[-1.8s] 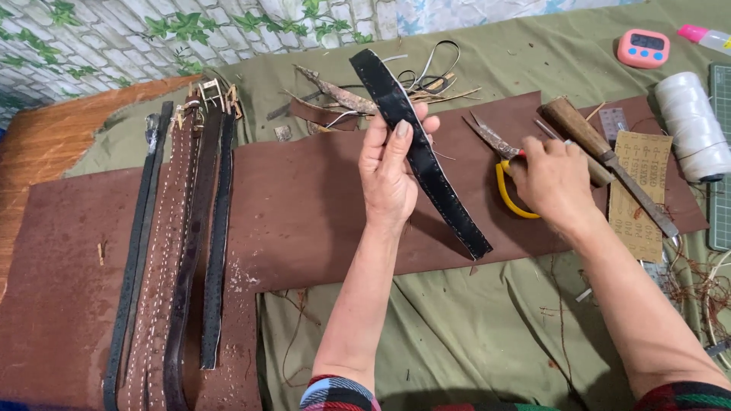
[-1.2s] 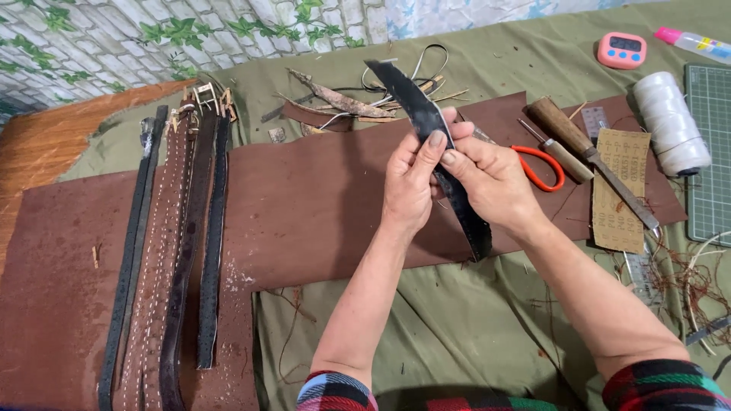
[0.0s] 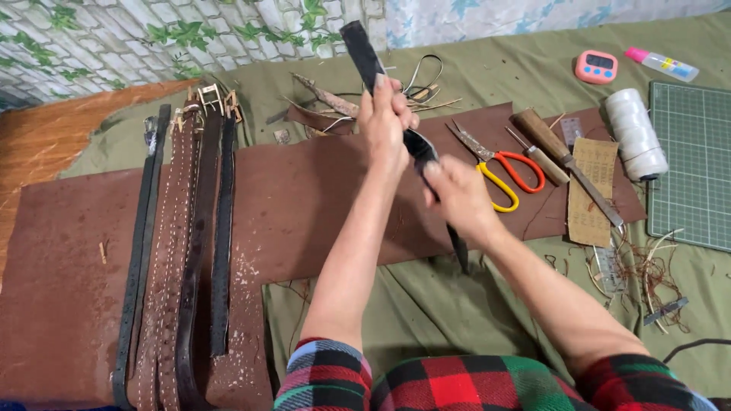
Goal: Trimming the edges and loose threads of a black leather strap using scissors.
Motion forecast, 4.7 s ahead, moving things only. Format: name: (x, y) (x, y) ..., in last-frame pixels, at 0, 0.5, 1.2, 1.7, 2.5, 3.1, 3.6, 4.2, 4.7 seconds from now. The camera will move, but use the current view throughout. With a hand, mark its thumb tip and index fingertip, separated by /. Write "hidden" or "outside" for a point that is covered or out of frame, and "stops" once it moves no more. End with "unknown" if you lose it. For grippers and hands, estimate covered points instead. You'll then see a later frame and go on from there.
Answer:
black leather strap: (416, 143) (390, 139) (395, 135) (393, 127) (384, 137) (379, 131) (383, 139) (381, 142) (383, 150)
scissors with yellow and red handles: (489, 158) (489, 158) (489, 160) (487, 161) (492, 202) (458, 216) (456, 211) stops
left hand: (382, 77)/(396, 88) (343, 41)/(364, 58) (397, 147)/(399, 134) (405, 151)/(400, 129) (403, 164)/(400, 154) (408, 174)/(404, 161) (413, 175)/(409, 163) (409, 176)/(406, 165) (407, 178)/(404, 168)
right hand: (430, 167)/(431, 196) (414, 188)/(423, 217) (500, 179)/(509, 152) (497, 194)/(506, 158) (477, 214)/(494, 171) (443, 258)/(462, 201) (439, 247)/(456, 195) (432, 245)/(452, 198) (435, 240)/(449, 197)

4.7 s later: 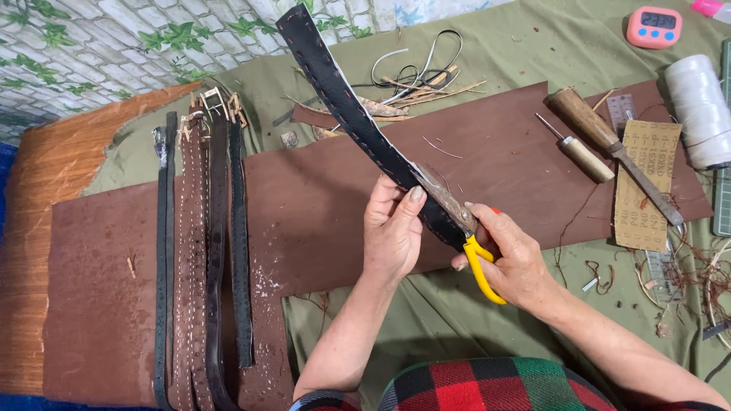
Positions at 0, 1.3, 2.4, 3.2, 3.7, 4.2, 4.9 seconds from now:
black leather strap: (388, 160) (397, 169) (411, 166) (403, 170) stops

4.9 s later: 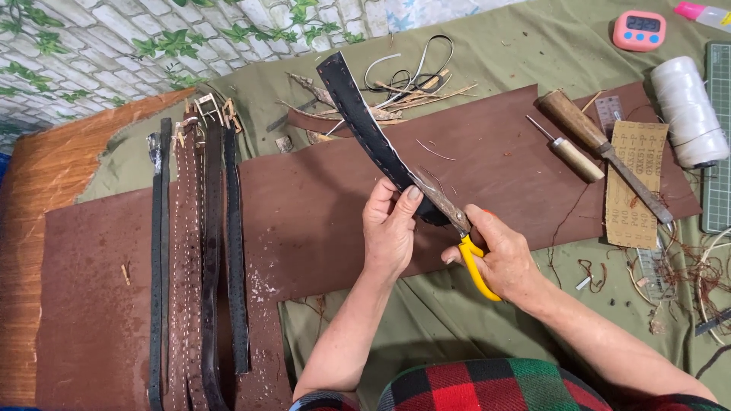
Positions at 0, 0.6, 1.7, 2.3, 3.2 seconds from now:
black leather strap: (400, 177) (413, 170) (410, 178) (409, 179) (408, 194)
scissors with yellow and red handles: (463, 227) (463, 216) (463, 221) (466, 221) (480, 207)
right hand: (444, 254)/(465, 211) (444, 237)/(464, 199) (444, 246)/(464, 202) (447, 246)/(463, 203) (462, 227)/(476, 191)

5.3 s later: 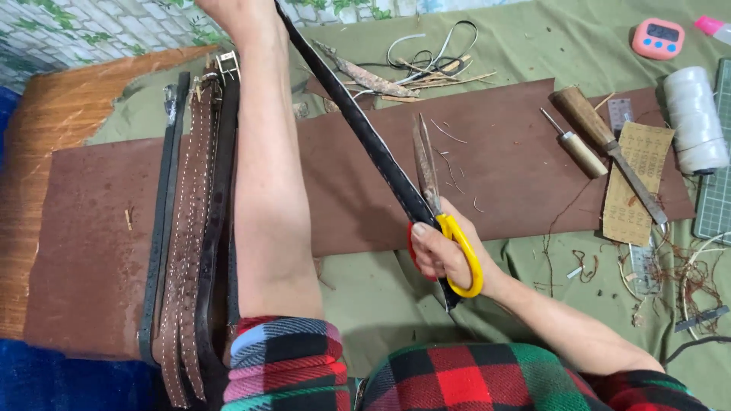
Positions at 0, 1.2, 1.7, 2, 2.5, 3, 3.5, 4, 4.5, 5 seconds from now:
black leather strap: (363, 131) (409, 146) (412, 150) (414, 152) (404, 147) stops
scissors with yellow and red handles: (434, 205) (475, 185) (469, 222) (471, 223) (465, 248) (461, 249) stops
left hand: outside (444, 233)/(439, 231) (436, 213)/(434, 209) (436, 214)/(433, 208) (425, 207)/(422, 202) (427, 216)/(426, 206) (426, 214)/(425, 205) (426, 215)/(425, 207) stops
right hand: (417, 226)/(411, 219) (457, 213)/(460, 194) (454, 255)/(457, 224) (456, 258)/(458, 228) (449, 272)/(467, 236) (443, 272)/(463, 235) (443, 271)/(461, 234) (442, 266)/(461, 233) (443, 268)/(462, 234) (438, 275)/(461, 233)

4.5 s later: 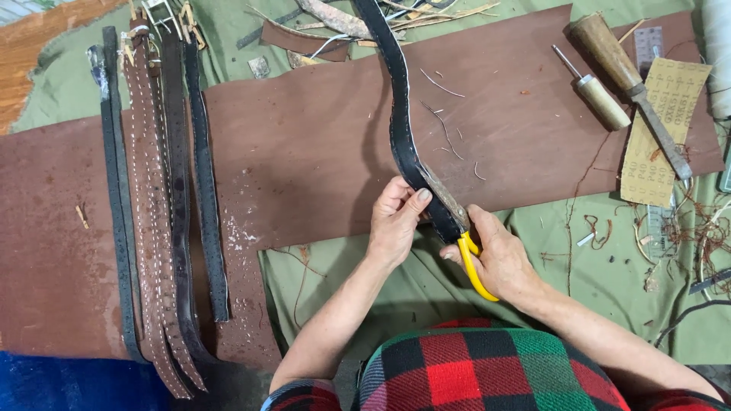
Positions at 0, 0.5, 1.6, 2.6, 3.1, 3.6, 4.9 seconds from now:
scissors with yellow and red handles: (463, 225) (462, 226) (462, 224) (463, 227) (462, 224) (515, 146) (517, 142)
left hand: (426, 194)/(424, 184) (424, 193)/(421, 184) (426, 196)/(422, 187) (423, 195)/(420, 189) (429, 199)/(425, 191) (418, 188)/(414, 178) (437, 180)/(409, 132)
right hand: (444, 249)/(464, 208) (440, 258)/(464, 207) (440, 249)/(459, 211) (440, 247)/(459, 212) (442, 246)/(460, 210) (513, 184)/(528, 141) (453, 215)/(445, 228)

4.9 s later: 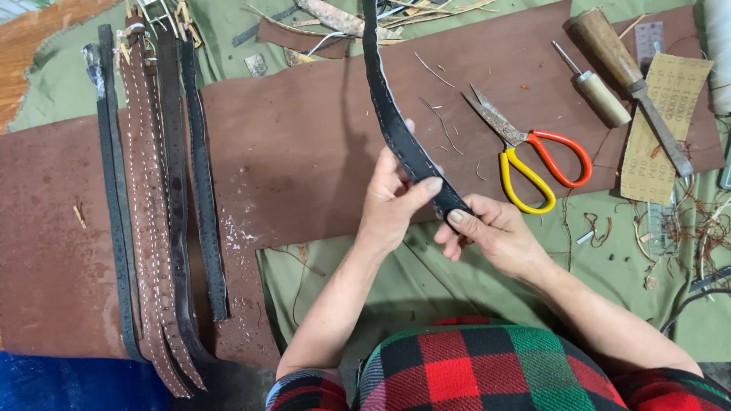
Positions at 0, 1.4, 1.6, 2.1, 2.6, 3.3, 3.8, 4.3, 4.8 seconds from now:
black leather strap: (385, 108) (372, 120) (376, 110) (421, 115) (425, 113) (418, 102) (436, 102) (423, 130) (437, 123)
scissors with yellow and red handles: (516, 139) (478, 174) (474, 177) (493, 176) (486, 191) (514, 186) (500, 197) (521, 189) (486, 163)
left hand: (435, 178)/(407, 129) (431, 194)/(427, 150) (443, 217)/(444, 159) (443, 195)/(422, 153) (444, 187)/(442, 180) (463, 199)/(458, 195) (448, 139)/(457, 130) (416, 88)/(420, 76) (448, 130)/(448, 106)
right hand: (452, 213)/(444, 226) (455, 215)/(457, 198) (460, 221)/(462, 199) (457, 218)/(465, 176) (456, 220)/(464, 186) (489, 214)/(492, 178) (472, 231)/(481, 195) (495, 210)/(518, 168) (460, 188)/(483, 147)

